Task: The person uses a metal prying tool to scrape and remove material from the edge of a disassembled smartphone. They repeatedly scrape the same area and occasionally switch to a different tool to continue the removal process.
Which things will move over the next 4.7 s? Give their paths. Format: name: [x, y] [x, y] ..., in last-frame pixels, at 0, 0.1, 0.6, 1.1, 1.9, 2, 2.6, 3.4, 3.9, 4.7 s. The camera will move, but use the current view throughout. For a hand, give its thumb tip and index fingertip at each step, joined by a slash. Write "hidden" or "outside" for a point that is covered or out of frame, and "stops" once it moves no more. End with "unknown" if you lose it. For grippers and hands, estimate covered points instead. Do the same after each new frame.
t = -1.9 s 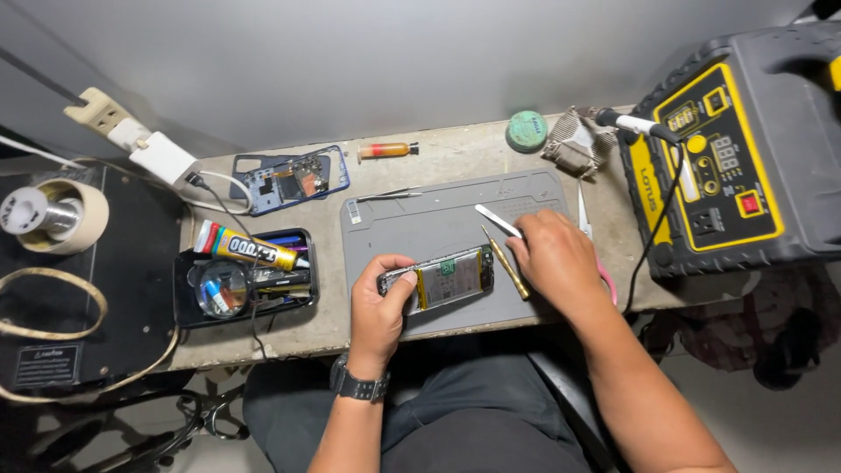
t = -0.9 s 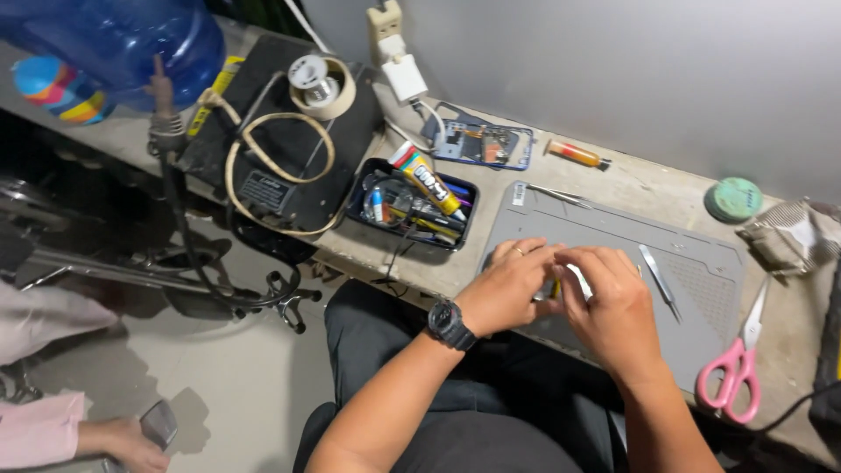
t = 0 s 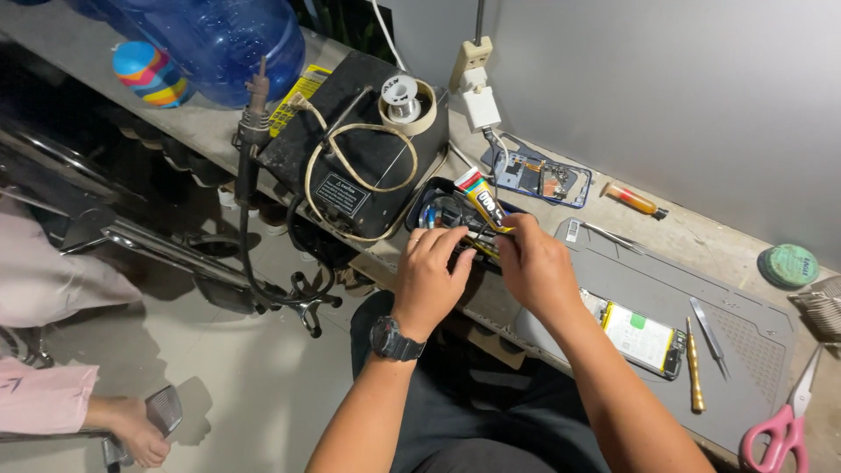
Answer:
silver craft knife: hidden hidden hidden hidden hidden hidden hidden [570, 304] [629, 308] [629, 307]
black magnifying glass: [455, 221] [450, 221] [545, 199] [516, 164] [527, 175] stops
yellow glue tube: [484, 200] [484, 200] [484, 200] [484, 200] [473, 204] [477, 206] [491, 218] [477, 216] stops
clear plastic blade cap: hidden hidden hidden hidden hidden hidden hidden [568, 294] [629, 287] [633, 282]
left hand: [471, 249]/[466, 229] [467, 246]/[466, 226] [426, 232]/[425, 217] [429, 235]/[428, 222] [430, 234]/[428, 216] [431, 233]/[430, 213] [426, 228]/[425, 215] [554, 280]/[548, 270] [600, 296]/[603, 290] [614, 291]/[607, 277]
right hand: [501, 241]/[507, 223] [490, 242]/[492, 234] [615, 230]/[612, 223] [558, 192]/[559, 189] [469, 230]/[473, 237] [465, 232]/[466, 237] [453, 245]/[452, 236] [577, 313]/[560, 306] [639, 319]/[615, 318] [631, 318]/[617, 317]

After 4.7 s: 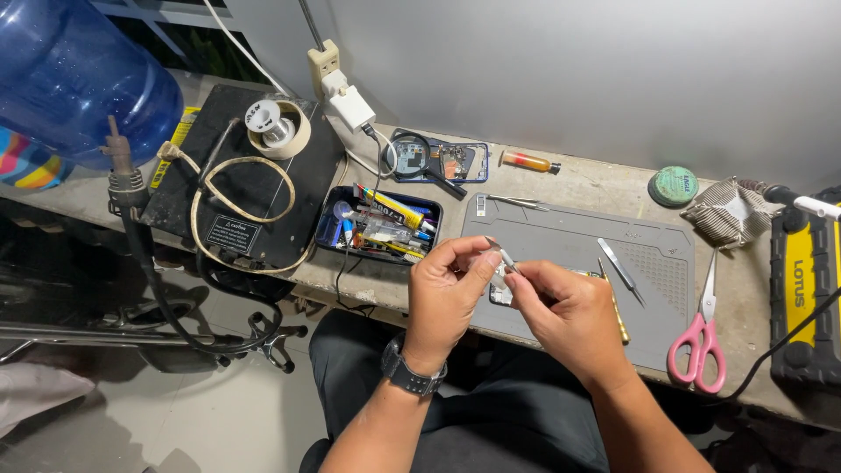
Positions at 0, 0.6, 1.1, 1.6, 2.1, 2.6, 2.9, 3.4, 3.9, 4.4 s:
disassembled smartphone with exposed battery: [513, 289] [513, 289] [513, 289] [513, 289] [513, 289] [516, 291] [544, 288] [549, 290] [551, 288] [516, 290]
silver craft knife: [515, 268] [523, 271] [523, 272] [563, 264] [522, 293] [598, 266] [618, 316] [623, 315] [627, 342] [594, 312]
clear plastic blade cap: [495, 246] [493, 250] [488, 281] [459, 253] [445, 255] [433, 256] [425, 257] stops
left hand: [498, 256]/[491, 244] [499, 260]/[495, 246] [493, 252]/[491, 249] [455, 234]/[456, 231] [430, 281]/[432, 274] [490, 285]/[463, 313] [518, 314]/[528, 263] [520, 318]/[536, 272] [525, 308]/[542, 279] [527, 299]/[513, 262]
right hand: [518, 278]/[506, 280] [522, 269]/[515, 264] [521, 270]/[515, 268] [556, 264]/[554, 261] [509, 293]/[509, 288] [613, 277]/[595, 271] [571, 360]/[605, 288] [607, 304]/[594, 292] [595, 323]/[598, 289] [550, 304]/[562, 294]

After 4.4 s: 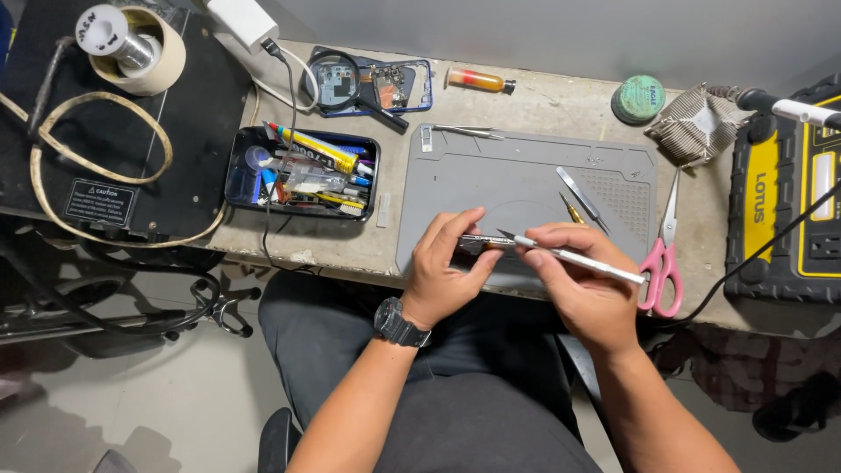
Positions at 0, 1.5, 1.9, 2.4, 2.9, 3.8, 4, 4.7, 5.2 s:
silver craft knife: [573, 258] [568, 279] [569, 283] [566, 295] [569, 296] [579, 302] [572, 305] [562, 294] [552, 286]
left hand: [500, 247]/[482, 209] [498, 261]/[484, 254] [494, 259]/[482, 252] [497, 261]/[482, 250] [502, 262]/[485, 251] [508, 261]/[488, 250] [506, 259]/[488, 250] [503, 249]/[486, 244] [495, 242]/[476, 235]
right hand: [525, 253]/[538, 241] [518, 266]/[527, 271] [515, 268]/[521, 274] [518, 272]/[520, 275] [523, 273]/[522, 266] [524, 279]/[525, 273] [521, 278]/[524, 274] [513, 262]/[514, 265] [510, 253]/[506, 259]

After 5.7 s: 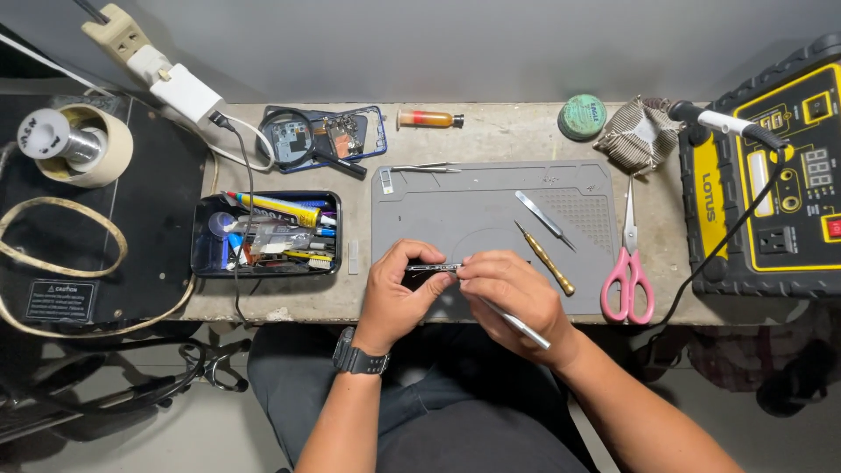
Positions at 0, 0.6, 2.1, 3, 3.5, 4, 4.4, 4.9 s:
disassembled smartphone with exposed battery: [443, 268] [443, 268] [442, 273] [443, 273] [444, 272] [453, 272] [466, 264] [467, 267]

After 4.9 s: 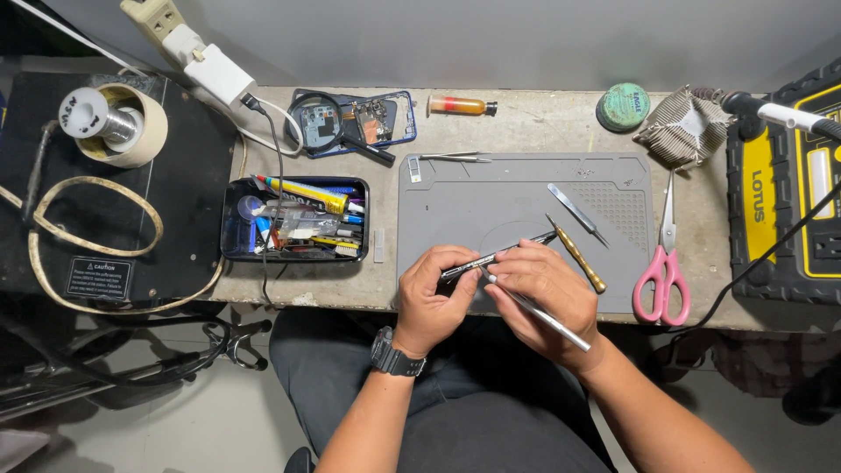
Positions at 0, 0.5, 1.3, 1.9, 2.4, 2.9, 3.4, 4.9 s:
disassembled smartphone with exposed battery: [497, 258] [499, 257] [499, 260] [498, 261] [498, 260] [498, 259] [498, 260] [452, 279]
silver craft knife: [536, 311] [538, 312] [538, 314] [537, 315] [536, 317] [531, 321] [543, 319] [525, 339]
left hand: [477, 267]/[471, 262] [478, 267]/[472, 263] [478, 269]/[473, 264] [478, 271]/[473, 266] [477, 269]/[473, 266] [477, 269]/[471, 266] [478, 270]/[471, 264] [456, 285]/[446, 269]
right hand: [488, 286]/[495, 286] [490, 287]/[498, 289] [490, 289]/[497, 291] [490, 291]/[498, 291] [489, 293]/[495, 293] [486, 292]/[494, 292] [494, 295]/[500, 291] [479, 297]/[479, 305]

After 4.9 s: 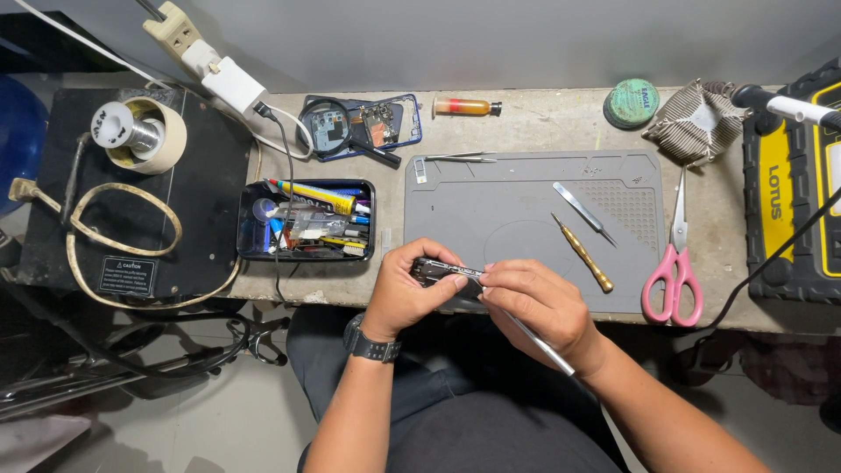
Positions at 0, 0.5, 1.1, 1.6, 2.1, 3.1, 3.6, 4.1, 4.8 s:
disassembled smartphone with exposed battery: [460, 275] [459, 279] [457, 291] [455, 292] [456, 293] [456, 293] [457, 293] [457, 293] [510, 250]
silver craft knife: [530, 334] [533, 334] [532, 349] [532, 352] [533, 352] [534, 352] [534, 352] [535, 352] [593, 294]
left hand: [464, 281]/[454, 265] [470, 287]/[458, 272] [472, 296]/[456, 285] [470, 298]/[454, 288] [470, 298]/[454, 288] [471, 298]/[453, 289] [471, 298]/[453, 290] [471, 297]/[453, 289] [501, 261]/[485, 256]
right hand: [484, 292]/[484, 300] [486, 299]/[486, 306] [483, 307]/[482, 317] [484, 309]/[481, 320] [484, 309]/[481, 320] [484, 311]/[482, 319] [485, 311]/[482, 319] [486, 309]/[482, 319] [535, 271]/[545, 265]

